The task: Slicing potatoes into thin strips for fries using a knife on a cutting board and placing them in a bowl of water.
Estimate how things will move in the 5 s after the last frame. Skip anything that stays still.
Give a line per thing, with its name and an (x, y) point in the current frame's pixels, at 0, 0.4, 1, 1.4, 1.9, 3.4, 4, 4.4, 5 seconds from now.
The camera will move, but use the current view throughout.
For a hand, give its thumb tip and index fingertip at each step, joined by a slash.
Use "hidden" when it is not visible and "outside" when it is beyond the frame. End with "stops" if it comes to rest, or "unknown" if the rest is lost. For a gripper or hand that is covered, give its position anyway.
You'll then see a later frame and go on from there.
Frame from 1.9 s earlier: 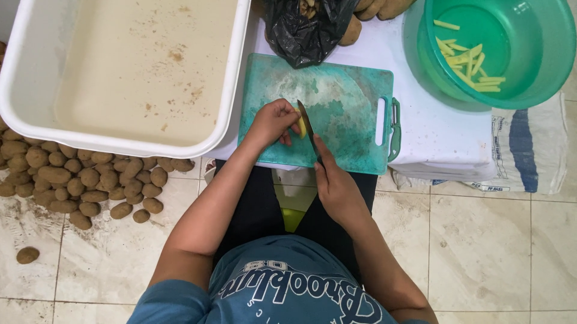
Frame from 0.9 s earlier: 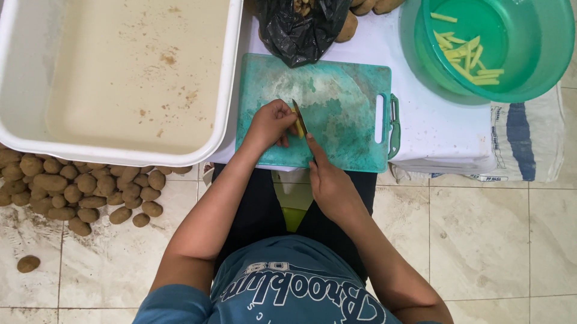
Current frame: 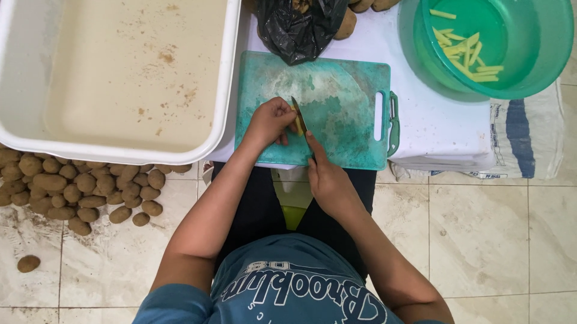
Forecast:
kitchen knife with black handle: (306, 132) (302, 132) (306, 152) (317, 152) (307, 144) (291, 130) (290, 126) (301, 149) (291, 134)
larger peeled potato slice: (297, 122) (295, 122) (290, 119) (280, 120) (275, 116) (279, 112) stops
left hand: (294, 114)/(291, 117) (293, 114)/(290, 116) (286, 112)/(285, 115) (276, 116)/(271, 115) (271, 124)/(262, 103) (284, 127)/(275, 111) (285, 128)/(276, 112) (284, 129)/(274, 111) (274, 113)/(269, 109)
right hand: (315, 161)/(311, 132) (311, 156)/(307, 130) (315, 179)/(310, 151) (323, 178)/(322, 149) (315, 165)/(312, 138) (302, 157)/(295, 126) (301, 156)/(290, 127) (313, 176)/(305, 148) (303, 157)/(296, 129)

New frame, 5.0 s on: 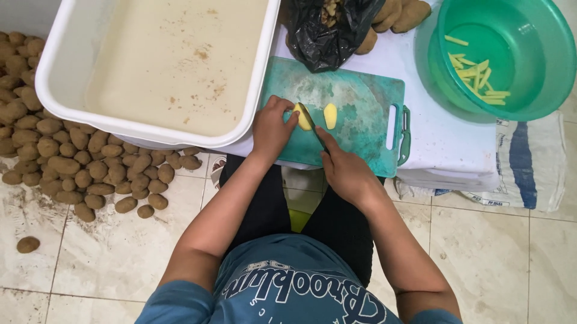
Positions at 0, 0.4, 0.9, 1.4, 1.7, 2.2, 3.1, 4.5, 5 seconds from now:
kitchen knife with black handle: (317, 132) (313, 127) (324, 148) (319, 132) (315, 132) (310, 128) (350, 149) (433, 188) (440, 192)
larger peeled potato slice: (303, 117) (303, 114) (302, 114) (303, 116) (303, 116) (303, 112) (300, 112) (480, 52) (478, 45)
left hand: (298, 115)/(293, 110) (306, 124)/(295, 109) (307, 126)/(294, 107) (294, 116)/(291, 116) (294, 114)/(291, 115) (295, 112)/(288, 112) (291, 114)/(288, 114) (475, 61)/(478, 58) (471, 51)/(472, 38)
right hand: (328, 154)/(321, 129) (325, 151)/(316, 126) (336, 173)/(329, 148) (329, 153)/(322, 128) (324, 150)/(318, 126) (319, 150)/(312, 124) (357, 154)/(348, 134) (442, 197)/(435, 173) (448, 198)/(438, 175)

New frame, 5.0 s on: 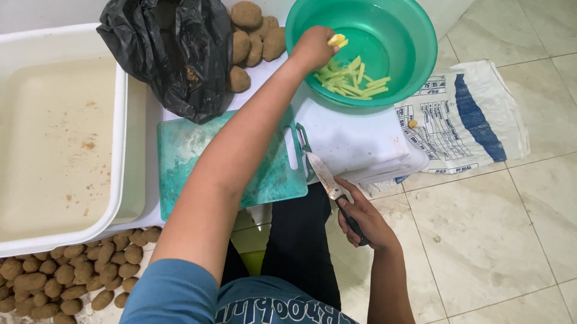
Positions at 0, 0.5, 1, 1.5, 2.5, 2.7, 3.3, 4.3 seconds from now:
kitchen knife with black handle: (337, 195) (332, 198) (323, 201) (266, 194) (226, 202) (227, 194) (206, 190) (214, 203)
smaller peeled potato slice: hidden hidden hidden (209, 167) (181, 185) (176, 187) stops
left hand: (333, 49)/(330, 37) (335, 45)/(333, 43) (307, 34)/(302, 28) (234, 164)/(219, 154) (209, 184)/(201, 164) (207, 182)/(196, 164) (205, 182)/(196, 169) (200, 176)/(196, 167)
right hand: (342, 200)/(334, 178) (336, 203)/(328, 181) (328, 206)/(321, 184) (267, 204)/(267, 179) (222, 217)/(228, 187) (230, 208)/(229, 184) (218, 211)/(208, 184) (220, 225)/(219, 196)

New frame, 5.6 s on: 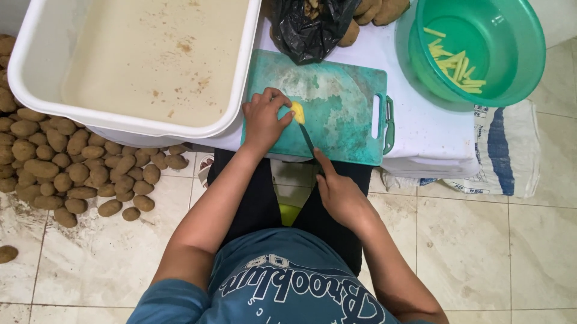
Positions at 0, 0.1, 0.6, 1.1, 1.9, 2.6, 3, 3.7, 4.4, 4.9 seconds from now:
kitchen knife with black handle: (313, 150) (320, 159) (338, 144) (353, 144) (438, 178) (430, 177) (427, 170) (404, 119) (403, 121) hidden
smaller peeled potato slice: (298, 112) (297, 112) (298, 111) (319, 101) (459, 43) hidden hidden hidden hidden hidden
whole brown potato: (349, 33) (349, 33) (349, 33) (349, 33) (349, 33) (349, 33) (349, 33) (349, 33) (354, 45) (368, 62)
left hand: (294, 114)/(289, 108) (293, 113)/(289, 108) (292, 113)/(290, 110) (324, 111)/(320, 89) (453, 49)/(452, 40) (472, 40)/(452, 49) (478, 50)/(497, 22) (317, 110)/(315, 96) (316, 108)/(315, 102) (313, 106)/(312, 102)
right hand: (322, 176)/(319, 152) (327, 181)/(324, 159) (343, 148)/(332, 127) (355, 153)/(347, 126) (429, 185)/(416, 162) (421, 185)/(412, 162) (419, 181)/(411, 156) (395, 138)/(407, 124) (338, 54)/(362, 31) (355, 76)/(382, 52)

